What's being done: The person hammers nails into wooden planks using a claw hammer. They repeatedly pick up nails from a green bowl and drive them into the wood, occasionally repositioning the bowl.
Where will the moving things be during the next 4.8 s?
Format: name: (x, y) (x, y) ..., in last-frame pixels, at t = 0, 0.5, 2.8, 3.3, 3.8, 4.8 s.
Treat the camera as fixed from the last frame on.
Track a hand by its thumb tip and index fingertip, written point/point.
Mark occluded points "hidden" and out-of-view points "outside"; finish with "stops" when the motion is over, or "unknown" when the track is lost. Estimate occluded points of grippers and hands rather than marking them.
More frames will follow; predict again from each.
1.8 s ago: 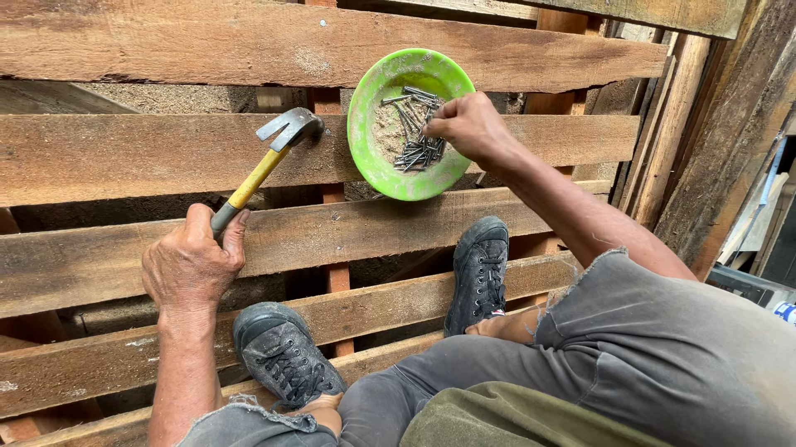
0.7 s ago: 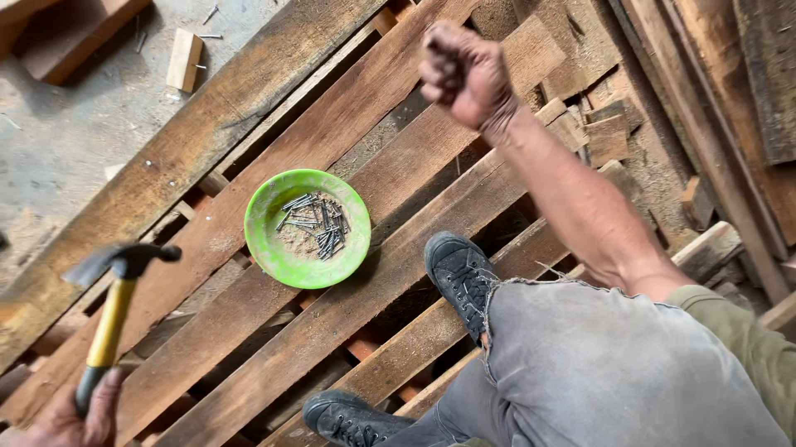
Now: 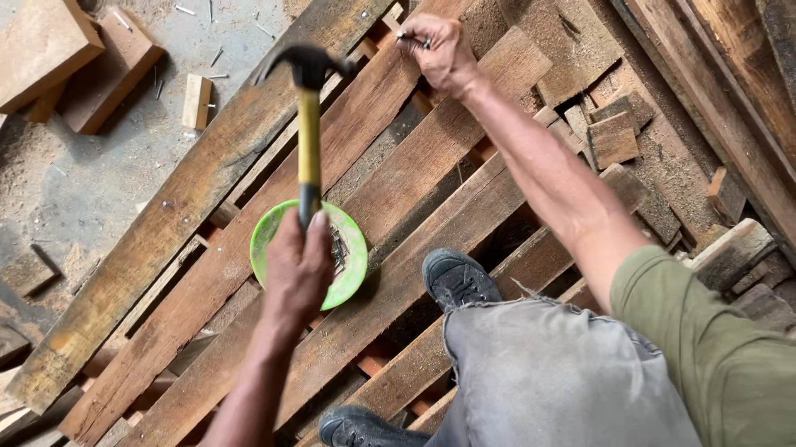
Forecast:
claw hammer with yellow handle: (308, 124) (385, 74) (364, 77) (383, 69) (377, 103) (386, 93)
handful of metal nails: (417, 41) (424, 52) hidden hidden hidden (462, 67)
left hand: (321, 214)/(324, 234) (387, 159)/(376, 166) (381, 148)/(375, 160) (397, 145)/(388, 158) (405, 155)/(392, 164) (397, 152)/(387, 170)

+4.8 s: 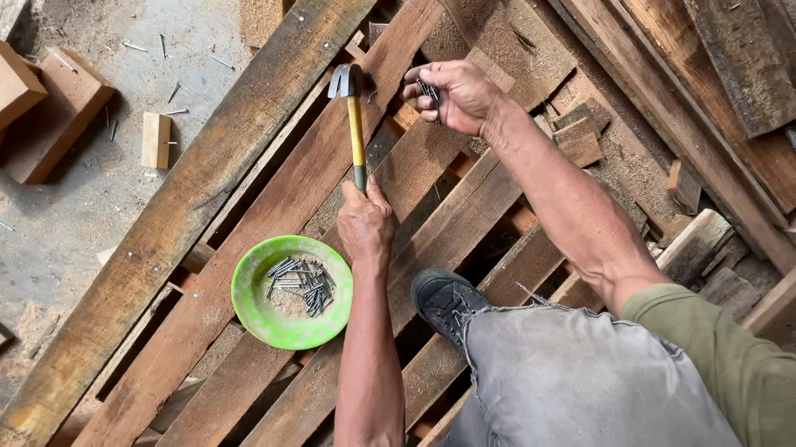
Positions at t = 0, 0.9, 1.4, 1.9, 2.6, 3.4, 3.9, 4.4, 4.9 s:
claw hammer with yellow handle: (354, 122) (335, 134) (347, 130) (373, 121) (314, 139) (339, 167) stops
handful of metal nails: (428, 92) (386, 84) (386, 86) (388, 83) (466, 114) (440, 133) (428, 129) (415, 109) (407, 107)
left hand: (371, 179)/(362, 197) (359, 185)/(360, 201) (371, 192)/(369, 212) (386, 195)/(376, 212) (359, 214)/(352, 228) (370, 219)/(365, 235) stops
right hand: (420, 77)/(408, 81) (372, 88)/(374, 80) (373, 90)/(377, 86) (380, 86)/(379, 94) (457, 99)/(455, 96) (425, 120)/(415, 113) (410, 110)/(404, 109) (403, 89)/(399, 93) (385, 73)/(392, 87)

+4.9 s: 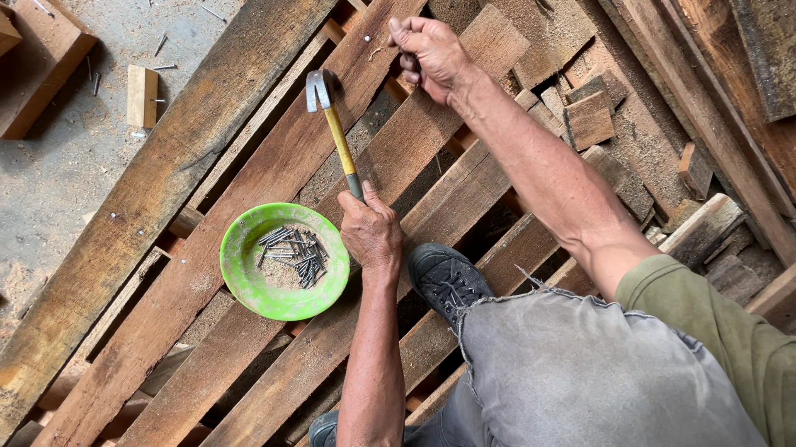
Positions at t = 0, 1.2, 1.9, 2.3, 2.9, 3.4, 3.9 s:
claw hammer with yellow handle: (335, 129) (341, 126) (375, 94) (374, 98) (381, 95) (350, 70) (336, 74)
handful of metal nails: (412, 65) (408, 48) (408, 52) (459, 10) (490, 64) (497, 41) (495, 33)
left hand: (366, 185)/(361, 202) (368, 187)/(366, 204) (386, 171)/(378, 181) (386, 175)/(379, 183) (384, 164)/(369, 180) (372, 159)/(359, 176) (367, 163)/(356, 181)
right hand: (389, 24)/(396, 41) (381, 41)/(385, 42) (381, 47)/(378, 47) outside/(442, 11) (483, 30)/(483, 20) (504, 16)/(489, 30) (495, 25)/(478, 47)

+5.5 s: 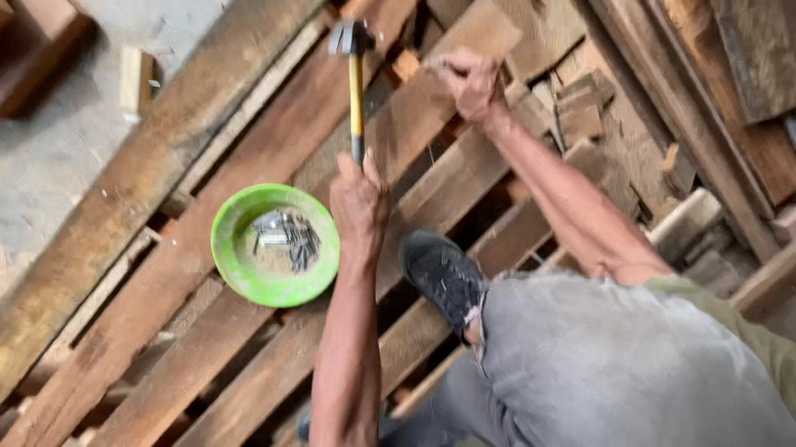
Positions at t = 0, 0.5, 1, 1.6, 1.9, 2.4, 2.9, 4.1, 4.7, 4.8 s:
claw hammer with yellow handle: (356, 89) (373, 82) (402, 105) (411, 116) (386, 81) (416, 127) (408, 107) (461, 127) (425, 130) (447, 124)
handful of metal nails: (453, 68) (428, 67) (434, 79) (487, 88) (485, 67) (496, 88) (468, 101) hidden (533, 52) (541, 56)
left hand: (365, 151)/(353, 167) (382, 156)/(369, 174) (396, 174)/(381, 192) (405, 180)/(387, 194) (394, 171)/(378, 185) (403, 181)/(382, 180) (407, 180)/(390, 193) (425, 192)/(410, 200) (412, 193)/(396, 206) (421, 189)/(405, 199)
right hand: (427, 57)/(422, 62) (412, 69)/(410, 60) (417, 71)/(414, 72) (478, 65)/(466, 45) (483, 58)/(476, 70) (474, 69)/(469, 77) (451, 91)/(447, 90) (513, 55)/(511, 49) (533, 38)/(526, 27) (535, 28)/(531, 29)

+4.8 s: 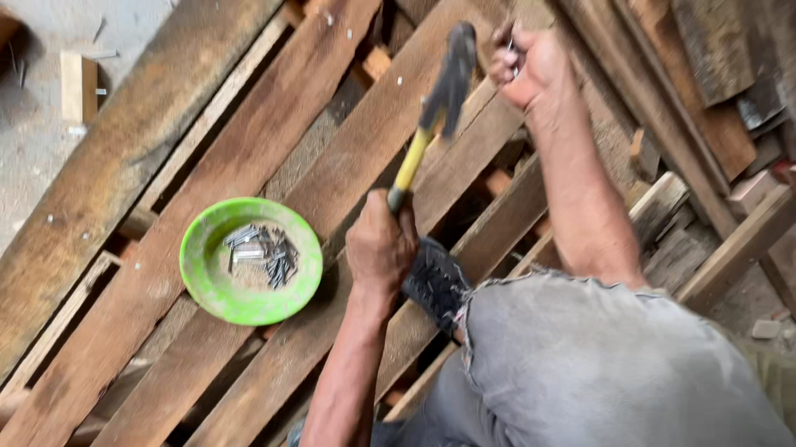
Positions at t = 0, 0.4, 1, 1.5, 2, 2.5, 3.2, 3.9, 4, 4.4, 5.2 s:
claw hammer with yellow handle: (425, 130) (407, 139) (406, 136) (398, 137) (430, 175) (424, 187) (447, 195) (475, 192) (470, 191) (470, 194) (482, 204)
handful of metal nails: (512, 57) (494, 51) (513, 79) (533, 108) (568, 130) (520, 150) (503, 161) (494, 158) (493, 157) (532, 146) (520, 127)
left hand: (403, 198)/(387, 208) (395, 197)/(377, 211) (384, 197)/(372, 197) (379, 204)/(366, 205) (419, 233)/(409, 244) (425, 240)/(414, 254) (447, 254)/(434, 271) (456, 260)/(444, 265) (451, 257)/(440, 263) (449, 257)/(441, 267) (488, 267)/(480, 272)
right hand: (506, 30)/(501, 31) (496, 15)/(489, 24) unknown

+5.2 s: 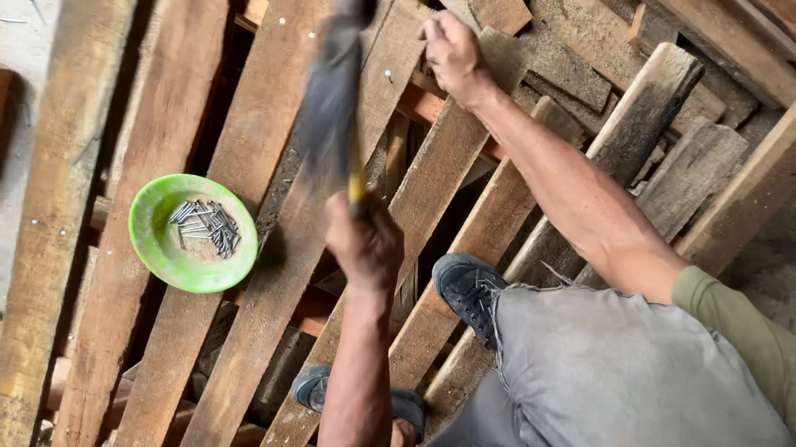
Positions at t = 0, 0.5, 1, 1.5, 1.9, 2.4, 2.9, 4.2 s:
claw hammer with yellow handle: (346, 124) (377, 120) (374, 118) (342, 115) (342, 117) (370, 109) (336, 144) (311, 95)
handful of metal nails: (429, 31) (462, 21) (462, 33) (467, 33) (469, 30) (471, 24) (429, 25) (360, 48)
left hand: (370, 194)/(371, 203) (378, 193)/(367, 203) (379, 191)/(365, 203) (365, 188)/(357, 205) (356, 191)/(347, 207) (377, 191)/(370, 200) (360, 205)/(354, 224) (352, 174)/(346, 188)
right hand: (430, 23)/(417, 37) (462, 3)/(450, 20) (464, 8)/(468, 22) outside/(465, 26) outside/(469, 23) outside/(463, 12) (410, 22)/(406, 15) (342, 52)/(338, 47)

